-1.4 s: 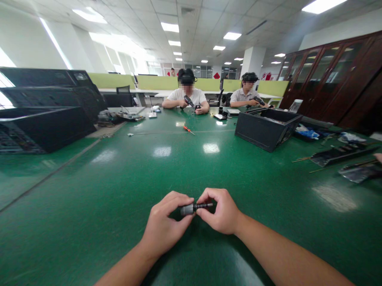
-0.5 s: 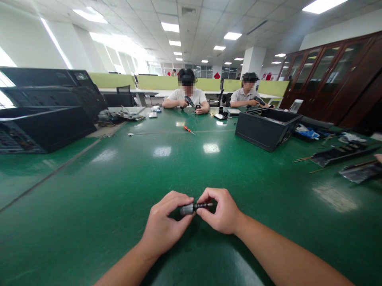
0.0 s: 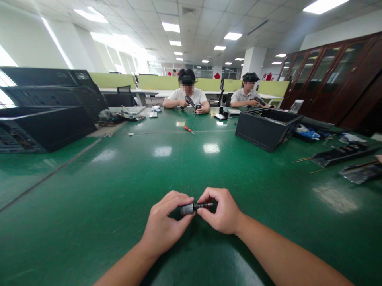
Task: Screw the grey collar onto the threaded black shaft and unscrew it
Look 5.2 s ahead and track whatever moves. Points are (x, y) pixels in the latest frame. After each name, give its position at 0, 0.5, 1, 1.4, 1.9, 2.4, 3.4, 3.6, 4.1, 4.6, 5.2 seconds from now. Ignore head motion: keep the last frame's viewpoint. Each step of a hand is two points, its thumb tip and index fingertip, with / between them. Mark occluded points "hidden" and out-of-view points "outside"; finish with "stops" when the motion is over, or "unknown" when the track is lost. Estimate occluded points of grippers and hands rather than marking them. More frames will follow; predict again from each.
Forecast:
black shaft with grey metal collar: (192, 208) (191, 207) (190, 206) (190, 206) (189, 206) (188, 205) (187, 203) (187, 203) stops
left hand: (191, 210)/(195, 203) (190, 209)/(193, 202) (191, 208)/(193, 202) (190, 208)/(192, 201) (190, 208)/(192, 201) (189, 207)/(190, 200) (187, 206)/(188, 198) (188, 205)/(188, 197) (187, 204)/(187, 197) stops
right hand: (199, 211)/(200, 208) (200, 210)/(200, 207) (200, 209)/(201, 207) (200, 208)/(201, 207) (201, 207)/(201, 206) (202, 206)/(203, 205) (203, 204)/(203, 203) (203, 204)/(203, 202) (203, 203)/(204, 201) stops

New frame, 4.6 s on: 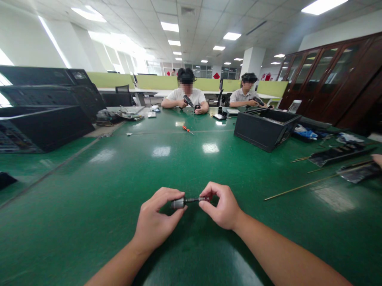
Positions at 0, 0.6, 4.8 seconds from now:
right hand: (202, 203)/(202, 202) (203, 201)/(204, 200) (203, 177)/(190, 199)

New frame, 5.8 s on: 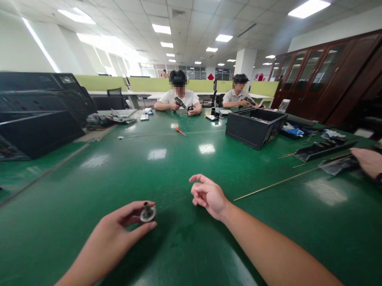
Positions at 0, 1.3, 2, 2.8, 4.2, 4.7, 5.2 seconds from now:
black shaft with grey metal collar: (147, 212) (177, 209) stops
left hand: (161, 218)/(159, 204) (175, 214)/(176, 206) (175, 214)/(177, 205) (174, 212)/(176, 205) stops
right hand: (196, 190)/(191, 181) (183, 213)/(180, 210) (182, 211)/(179, 212) (180, 212)/(179, 212) (181, 211)/(180, 212) stops

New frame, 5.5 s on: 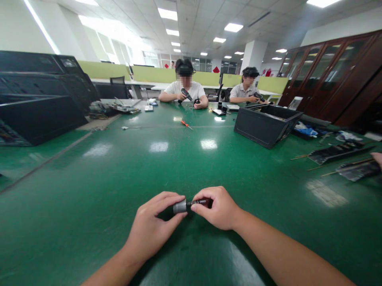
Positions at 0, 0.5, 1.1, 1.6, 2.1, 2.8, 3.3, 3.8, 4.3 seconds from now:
black shaft with grey metal collar: (186, 206) (186, 206) (185, 205) (184, 204) (183, 204) (182, 202) stops
left hand: (184, 210)/(186, 201) (183, 210)/(185, 201) (183, 209)/(185, 199) (182, 209)/(184, 199) (182, 208)/(183, 198) (182, 208)/(183, 198) (181, 207)/(182, 198) stops
right hand: (192, 208)/(192, 208) (193, 208)/(192, 208) (193, 207)/(192, 206) (194, 206)/(193, 206) (194, 205)/(194, 205) (195, 203)/(195, 204) (195, 202)/(196, 203) stops

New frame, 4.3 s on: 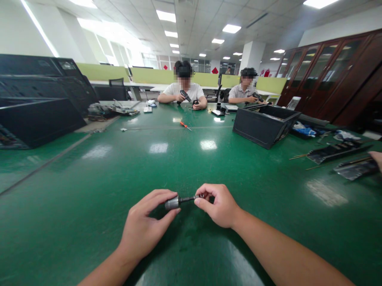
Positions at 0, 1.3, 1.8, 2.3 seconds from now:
right hand: (196, 201)/(196, 201) (198, 200)/(197, 201) (198, 199)/(198, 201) (207, 190)/(209, 199)

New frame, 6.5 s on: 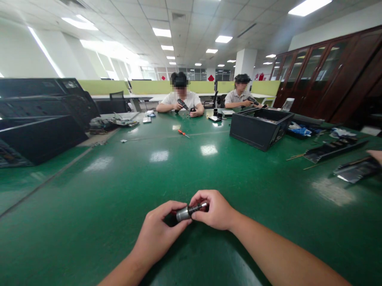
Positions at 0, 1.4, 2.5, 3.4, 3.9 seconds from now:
right hand: (193, 217)/(190, 209) (192, 214)/(192, 215) (191, 213)/(193, 215) stops

